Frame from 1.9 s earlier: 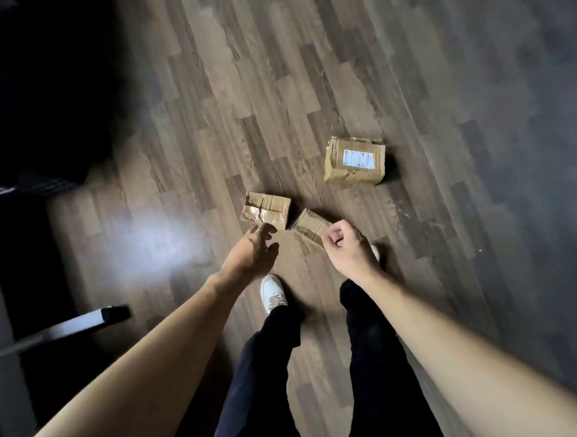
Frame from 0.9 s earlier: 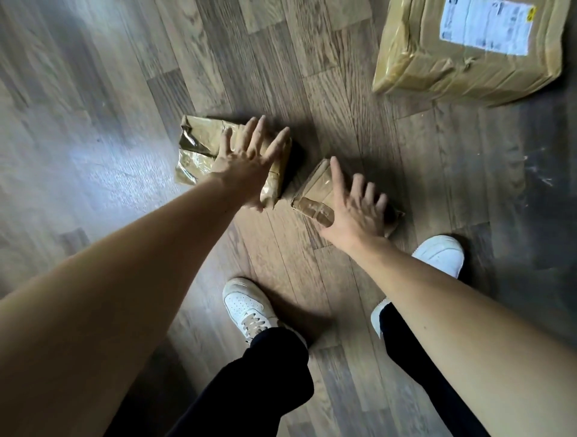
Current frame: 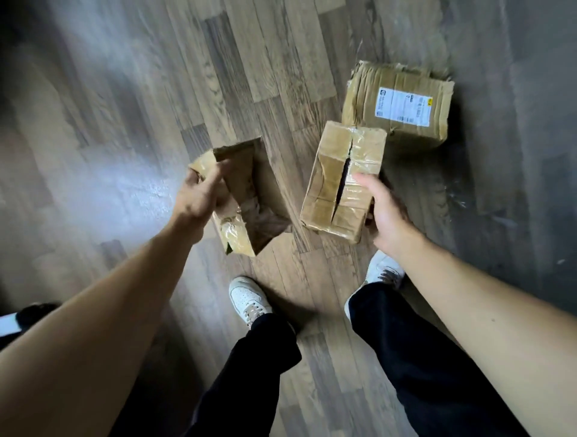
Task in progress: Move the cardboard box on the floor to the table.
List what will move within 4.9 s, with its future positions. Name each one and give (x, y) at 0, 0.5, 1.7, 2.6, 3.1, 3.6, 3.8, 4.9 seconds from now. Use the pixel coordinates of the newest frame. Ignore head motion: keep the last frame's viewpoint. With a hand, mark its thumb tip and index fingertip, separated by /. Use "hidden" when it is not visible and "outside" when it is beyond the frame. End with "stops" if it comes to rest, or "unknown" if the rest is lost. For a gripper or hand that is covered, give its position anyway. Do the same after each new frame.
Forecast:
small crumpled cardboard box: (239, 198) (127, 226) hidden hidden hidden hidden hidden hidden
small narrow cardboard box with split seam: (343, 181) (314, 189) hidden hidden hidden hidden hidden hidden
left hand: (228, 164)/(224, 170) outside/(127, 168) unknown
right hand: (350, 176)/(347, 181) (333, 162)/(329, 178) unknown

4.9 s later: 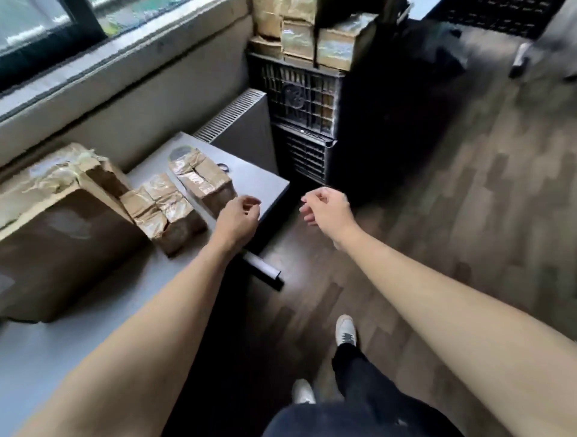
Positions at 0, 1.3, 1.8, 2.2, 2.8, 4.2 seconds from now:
cardboard box with white shipping label: hidden (545, 378) (545, 378) (545, 378) (547, 378) outside
left hand: (257, 208)/(261, 206) outside outside outside (550, 367)/(523, 350) outside
right hand: (309, 198)/(304, 204) outside outside outside (567, 382)/outside outside

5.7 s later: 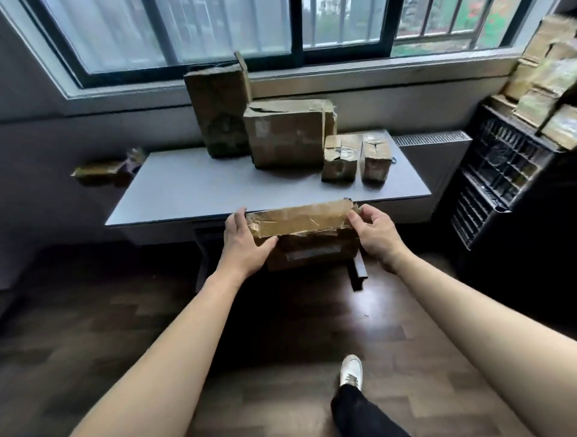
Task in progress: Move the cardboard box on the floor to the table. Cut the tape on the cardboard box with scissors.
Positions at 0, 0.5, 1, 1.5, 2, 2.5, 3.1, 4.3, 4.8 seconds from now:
cardboard box with white shipping label: (304, 236) (271, 184) (260, 154) (265, 160) (266, 156) (268, 159) (267, 151) stops
black-handled scissors: (393, 160) hidden hidden hidden hidden hidden hidden (389, 145) (387, 143)
left hand: (277, 236)/(245, 208) (264, 187)/(253, 162) (247, 148)/(251, 136) (258, 132)/(262, 139) (260, 129)/(262, 138) (267, 139)/(265, 136) (289, 121)/(292, 120) (388, 146)/(390, 141) (384, 144)/(384, 140)
right hand: (347, 213)/(349, 227) (293, 153)/(298, 163) (288, 130)/(284, 139) (286, 124)/(291, 139) (287, 129)/(288, 130) (290, 141)/(293, 138) (317, 130)/(317, 133) (384, 152)/(388, 152) (384, 158)/(385, 156)

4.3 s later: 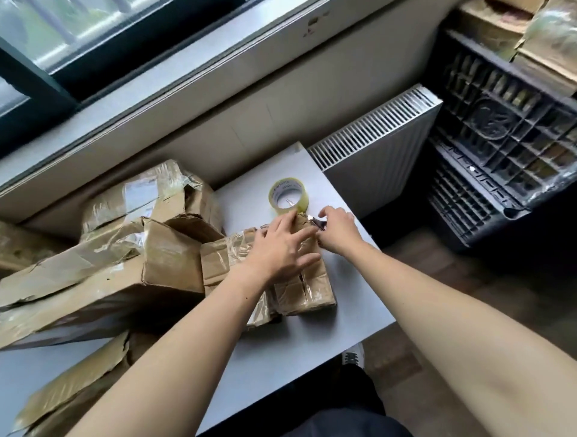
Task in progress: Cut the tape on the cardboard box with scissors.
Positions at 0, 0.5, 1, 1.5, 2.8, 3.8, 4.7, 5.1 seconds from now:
cardboard box with white shipping label: (77, 389) (77, 389) (77, 389) (77, 389) (77, 389) (77, 389) (102, 413) outside
black-handled scissors: (317, 223) (312, 229) (338, 218) (342, 208) outside outside (18, 371) (78, 390)
yellow tape roll: (288, 196) (288, 196) (288, 196) (288, 195) outside outside outside outside
left hand: (318, 252)/(317, 223) (308, 248)/(305, 222) (305, 230)/(294, 212) (320, 209)/(302, 214) outside outside (88, 413)/(89, 359) outside/(89, 410)
right hand: (314, 228)/(322, 215) (318, 242)/(320, 235) (349, 240)/(344, 230) (348, 233)/(346, 223) outside outside (12, 394)/(29, 364) (74, 417)/(85, 388)

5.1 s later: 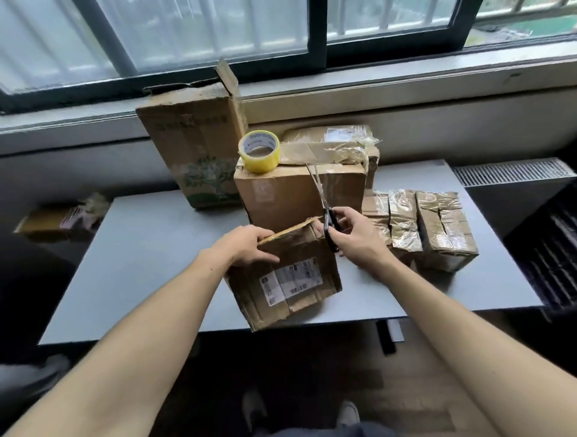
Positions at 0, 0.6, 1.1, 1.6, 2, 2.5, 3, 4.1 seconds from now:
cardboard box with white shipping label: (284, 275) (250, 267) (234, 270) (238, 276) (243, 279) (252, 279) (254, 279) (267, 259)
black-handled scissors: (325, 209) (313, 232) (291, 237) (289, 244) (286, 253) (287, 251) (275, 252) (261, 258)
left hand: (280, 258)/(279, 247) (248, 234)/(245, 236) (236, 239)/(240, 236) (235, 249)/(245, 244) (239, 254)/(250, 246) (246, 249)/(251, 238) (221, 240)/(234, 242) (227, 230)/(242, 230)
right hand: (318, 223)/(322, 214) (324, 250)/(323, 233) (300, 249)/(297, 233) (303, 250)/(296, 243) (293, 265)/(290, 252) (291, 268)/(297, 244) (273, 269)/(279, 248) (271, 265)/(265, 255)

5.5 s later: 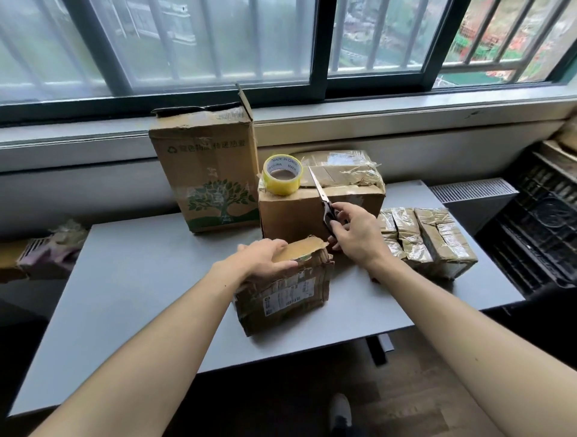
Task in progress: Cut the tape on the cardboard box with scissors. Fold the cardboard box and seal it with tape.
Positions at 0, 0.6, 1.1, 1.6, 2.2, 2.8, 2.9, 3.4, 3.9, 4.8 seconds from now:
cardboard box with white shipping label: (284, 287) (287, 281) (286, 281) (282, 293) (288, 298) (297, 292) (299, 291) (295, 293) (311, 289) (300, 275)
black-handled scissors: (325, 202) (321, 173) (322, 170) (331, 182) stops
left hand: (297, 260)/(288, 242) (300, 251)/(288, 241) (284, 271)/(277, 246) (277, 267)/(276, 254) (272, 253)/(268, 265) (277, 253)/(276, 263) (282, 254)/(281, 261) (276, 271)/(285, 258) (293, 255)/(290, 251) (267, 262)/(269, 277)
right hand: (332, 220)/(328, 205) (342, 179)/(334, 181) (323, 182)/(325, 186) (310, 255)/(318, 250) (299, 279)/(304, 258) (317, 289)/(295, 279) (315, 290)/(295, 277) (311, 293)/(290, 263) (321, 320)/(312, 289) (307, 257)/(294, 260)

